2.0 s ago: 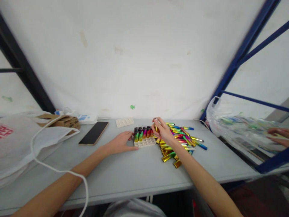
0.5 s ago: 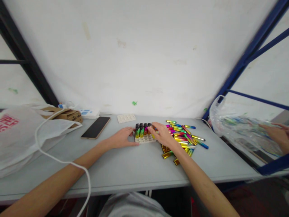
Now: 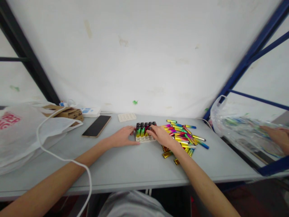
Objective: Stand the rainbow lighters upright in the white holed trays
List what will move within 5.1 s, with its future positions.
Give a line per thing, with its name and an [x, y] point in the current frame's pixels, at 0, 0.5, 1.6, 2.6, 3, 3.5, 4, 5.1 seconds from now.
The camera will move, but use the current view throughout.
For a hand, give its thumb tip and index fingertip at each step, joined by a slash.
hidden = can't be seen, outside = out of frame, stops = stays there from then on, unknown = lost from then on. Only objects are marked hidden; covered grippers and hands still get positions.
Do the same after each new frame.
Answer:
gold lighter: hidden hidden [186, 133] [158, 128] [158, 128] [160, 127] [151, 131] [150, 130]
right hand: [146, 132]/[149, 133] [160, 119]/[162, 125] [183, 134]/[181, 132] [158, 123]/[160, 130] [157, 123]/[159, 131] [159, 118]/[153, 123] [152, 129]/[151, 129] [177, 144]/[176, 143]

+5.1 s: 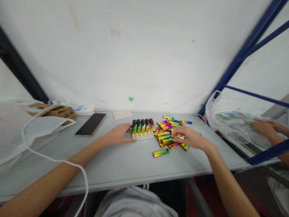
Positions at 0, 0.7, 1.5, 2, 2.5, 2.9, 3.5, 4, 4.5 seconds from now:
pink-gold lighter: hidden [174, 122] [159, 122] [159, 122] [158, 122] [155, 124] [151, 128] stops
right hand: [173, 140]/[172, 139] [177, 123]/[174, 122] [157, 115]/[160, 125] unknown

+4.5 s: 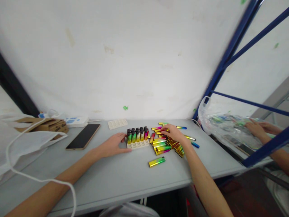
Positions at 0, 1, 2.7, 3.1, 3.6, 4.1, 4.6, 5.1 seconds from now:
pink-gold lighter: [160, 131] [159, 125] [146, 134] [133, 145] [129, 142] [129, 138] stops
blue-gold lighter: hidden hidden hidden hidden hidden hidden [146, 128] [158, 121]
left hand: [132, 150]/[127, 142] [132, 150]/[126, 143] [134, 150]/[129, 142] [135, 149]/[130, 142] [135, 150]/[129, 144] [134, 149]/[128, 143] [126, 148]/[121, 142] [134, 147]/[129, 141]
right hand: [162, 131]/[160, 130] [160, 118]/[160, 123] [148, 130]/[140, 140] [133, 141]/[136, 143] [130, 141]/[135, 142] [154, 122]/[160, 131] [144, 130]/[145, 129] [156, 115]/[155, 123]

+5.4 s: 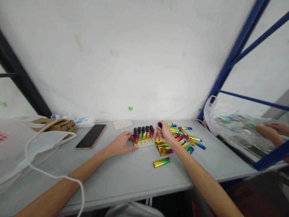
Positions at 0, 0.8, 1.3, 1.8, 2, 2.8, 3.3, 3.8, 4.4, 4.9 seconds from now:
blue-gold lighter: [160, 125] [159, 124] [139, 134] [140, 139] stops
green-gold lighter: [172, 126] [172, 126] [172, 126] [172, 126] [172, 126] [170, 126] [168, 127] [169, 126] [168, 121] [158, 125]
right hand: [158, 121]/[161, 129] [157, 118]/[156, 129] [139, 138]/[141, 137] [141, 139]/[142, 141] [140, 139]/[145, 142] [168, 127]/[166, 125] [167, 128]/[165, 127] [168, 128]/[165, 126] [165, 119]/[165, 121] [154, 122]/[155, 128]

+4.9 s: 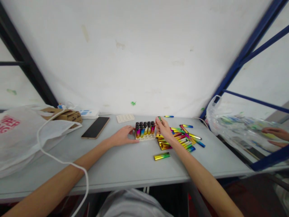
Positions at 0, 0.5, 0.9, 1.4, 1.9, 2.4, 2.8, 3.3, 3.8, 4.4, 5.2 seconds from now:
green-gold lighter: [160, 121] [157, 125] [154, 128] [150, 129] [147, 132] [146, 132] [143, 131] stops
green-gold lighter: [162, 156] [162, 156] [162, 156] [162, 156] [162, 156] [162, 156] [162, 156] [162, 152] [159, 125] [158, 129] [156, 129]

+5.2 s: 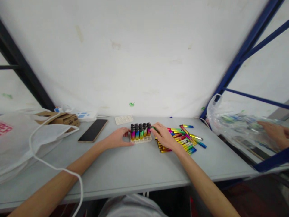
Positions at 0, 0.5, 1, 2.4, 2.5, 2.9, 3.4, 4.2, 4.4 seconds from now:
green-gold lighter: [156, 130] [147, 134] [146, 134] stops
right hand: [151, 129]/[152, 134] [147, 133]/[147, 134] [144, 133]/[150, 136] [181, 120]/[180, 120] [178, 116]/[177, 117] [171, 116]/[173, 116] [171, 117]/[173, 117] [172, 110]/[175, 112] [175, 113]/[176, 113]

